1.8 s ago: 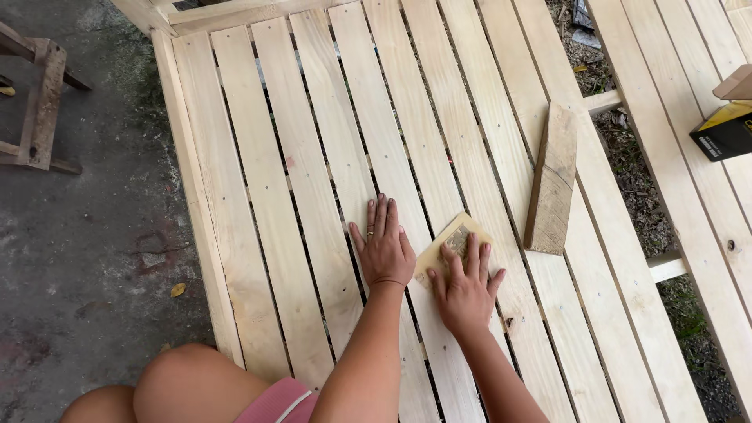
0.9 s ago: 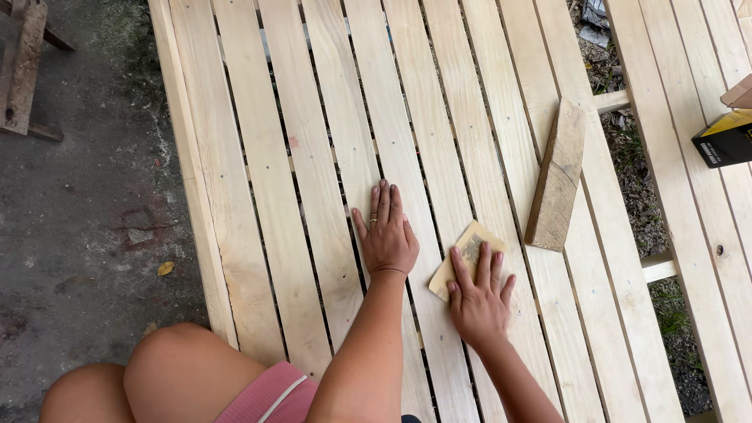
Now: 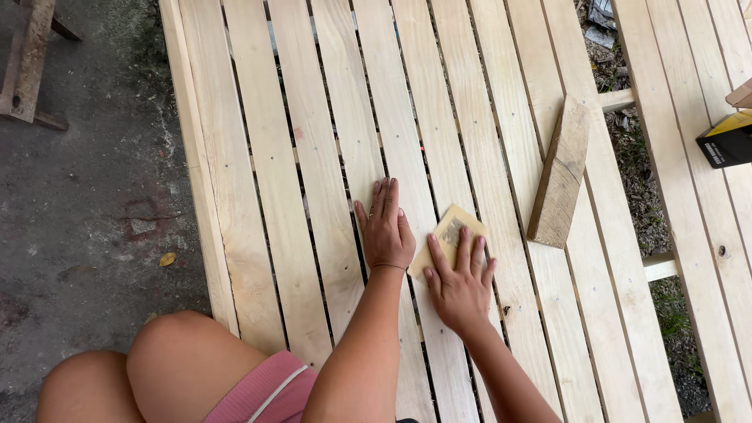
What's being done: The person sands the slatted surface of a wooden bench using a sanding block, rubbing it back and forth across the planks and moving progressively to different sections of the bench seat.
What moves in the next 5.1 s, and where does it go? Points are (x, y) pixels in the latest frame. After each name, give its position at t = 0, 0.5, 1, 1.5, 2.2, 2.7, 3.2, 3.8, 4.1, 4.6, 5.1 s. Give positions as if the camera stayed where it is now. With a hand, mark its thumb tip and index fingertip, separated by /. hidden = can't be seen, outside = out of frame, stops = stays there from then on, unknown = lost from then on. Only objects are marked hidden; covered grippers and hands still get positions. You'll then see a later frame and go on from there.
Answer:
folded yellow sandpaper: (450, 247) (441, 162) (445, 198) (456, 212) (433, 135) (457, 275) (438, 200) (431, 269) (428, 267) (464, 178) (467, 284)
rough wooden offcut block: (560, 173) (560, 173) (560, 173) (560, 173) (560, 173) (560, 173) (560, 173) (564, 181) (557, 179) (576, 172) (576, 172)
left hand: (398, 210)/(392, 180) (399, 206)/(390, 176) (405, 211)/(396, 179) (404, 201)/(395, 169) (408, 208)/(397, 175) (405, 208)/(393, 179) (394, 212)/(389, 177) (446, 292)/(431, 246) (443, 287)/(445, 251) (473, 196)/(472, 161) (479, 303)/(487, 265)
right hand: (428, 270)/(432, 238) (423, 185)/(426, 154) (423, 222)/(425, 191) (435, 238)/(443, 205) (414, 134)/(432, 104) (439, 290)/(458, 252) (418, 216)/(438, 179) (513, 238)/(572, 226) (554, 241)/(581, 232) (551, 243)/(580, 238) (561, 241)/(589, 236)

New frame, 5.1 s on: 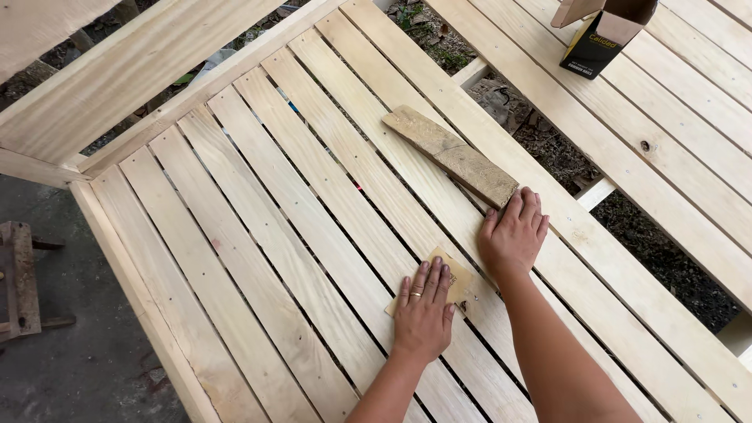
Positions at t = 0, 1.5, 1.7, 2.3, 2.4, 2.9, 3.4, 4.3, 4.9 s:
folded yellow sandpaper: (432, 288) (390, 199) (413, 248) (373, 211) (369, 233) (313, 241) (290, 203) (271, 171) (316, 259)
left hand: (451, 300)/(442, 261) (404, 215)/(392, 182) (429, 261)/(420, 225) (385, 229)/(372, 197) (382, 247)/(368, 216) (327, 255)/(307, 227) (306, 212)/(281, 189) (296, 183)/(269, 167) (346, 272)/(322, 242)
right hand: (493, 209)/(519, 190) (466, 216)/(472, 181) (465, 216)/(473, 180) (473, 213)/(478, 181) (472, 210)/(476, 177) (370, 237)/(364, 207) stops

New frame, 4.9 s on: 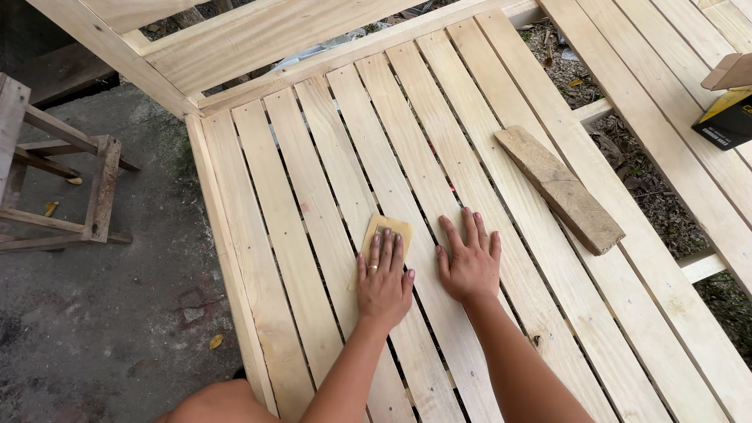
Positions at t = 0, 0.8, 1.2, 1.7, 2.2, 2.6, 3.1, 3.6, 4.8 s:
folded yellow sandpaper: (383, 250) (404, 221) (444, 273) (423, 189) (456, 223) (450, 201) (451, 193) (463, 262) (529, 319)
left hand: (409, 271)/(393, 235) (430, 245)/(422, 210) (470, 300)/(462, 262) (455, 208)/(445, 176) (483, 254)/(480, 220) (480, 229)/(476, 196) (484, 217)/(480, 184) (488, 290)/(488, 253) (465, 266)/(450, 241)
right hand: (440, 248)/(444, 218) (453, 244)/(460, 214) (525, 277)/(525, 249) (519, 279)/(522, 247) (516, 277)/(524, 246) (514, 276)/(521, 245) (517, 279)/(524, 245) (515, 275)/(523, 240) (526, 330)/(524, 292)

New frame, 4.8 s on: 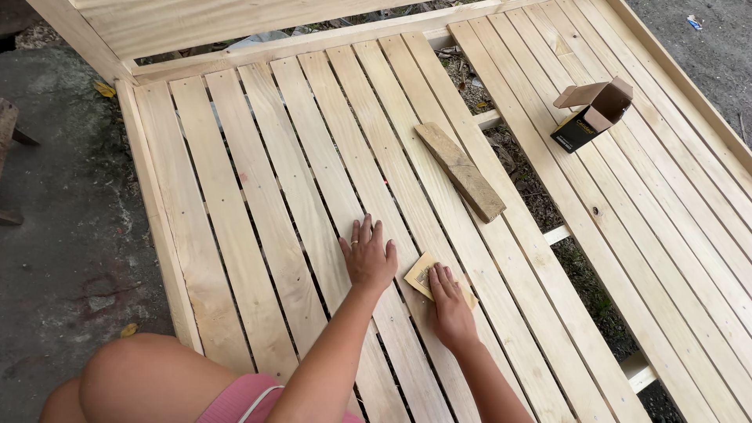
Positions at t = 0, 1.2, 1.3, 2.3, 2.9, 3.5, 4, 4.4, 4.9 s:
folded yellow sandpaper: (439, 284) (435, 274) (411, 202) (406, 191) (449, 316) (381, 147) (453, 285) (396, 143) (458, 291)
left hand: (389, 243)/(377, 222) (371, 250)/(366, 222) (372, 252)/(367, 223) (372, 251)/(369, 221) (371, 248)/(359, 219) stops
right hand: (437, 295)/(436, 263) (411, 292)/(430, 254) (387, 222)/(405, 188) (384, 207)/(400, 176) (429, 339)/(444, 298) (360, 160)/(377, 133) (428, 303)/(450, 266) (374, 156)/(394, 129) (438, 308)/(453, 272)

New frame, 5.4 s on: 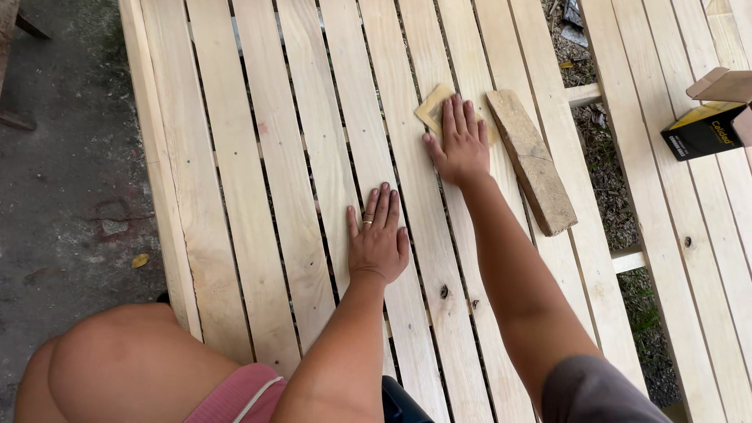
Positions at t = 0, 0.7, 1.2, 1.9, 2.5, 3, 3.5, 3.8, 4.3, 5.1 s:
folded yellow sandpaper: (454, 120) (458, 123) (479, 296) (450, 134) (449, 143) (461, 241) (421, 161) (399, 53) (441, 290) (428, 220)
left hand: (401, 230)/(392, 192) (401, 231)/(392, 193) (401, 229)/(392, 190) (403, 231)/(393, 193) (405, 233)/(394, 194) (405, 228)/(396, 192) (370, 210)/(358, 176) (369, 214)/(358, 178) (368, 210)/(357, 174) (369, 208)/(356, 172)
right hand: (428, 136)/(452, 101) (427, 136)/(456, 102) (448, 315)/(475, 273) (424, 153)/(446, 115) (418, 161)/(446, 122) (435, 259)/(460, 221) (391, 183)/(415, 142) (362, 67)/(389, 30) (411, 312)/(436, 269) (400, 246)/(422, 203)

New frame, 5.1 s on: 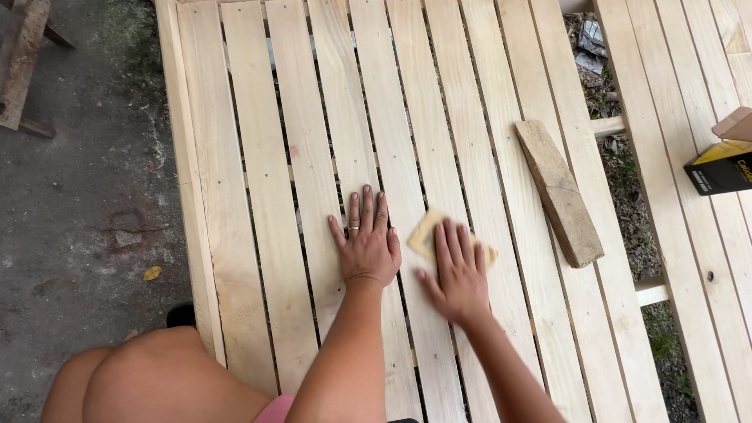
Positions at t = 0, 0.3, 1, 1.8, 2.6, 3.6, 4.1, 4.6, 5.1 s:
folded yellow sandpaper: (450, 244) (458, 292) (448, 255) (407, 115) (423, 86) (462, 98) (492, 316) (458, 99) (506, 340)
right hand: (421, 270)/(444, 227) (427, 312)/(453, 270) (417, 274)/(441, 235) (375, 136)/(396, 96) (388, 96)/(418, 65) (424, 110)/(458, 76) (453, 337)/(486, 292) (420, 110)/(453, 76) (471, 360)/(501, 318)

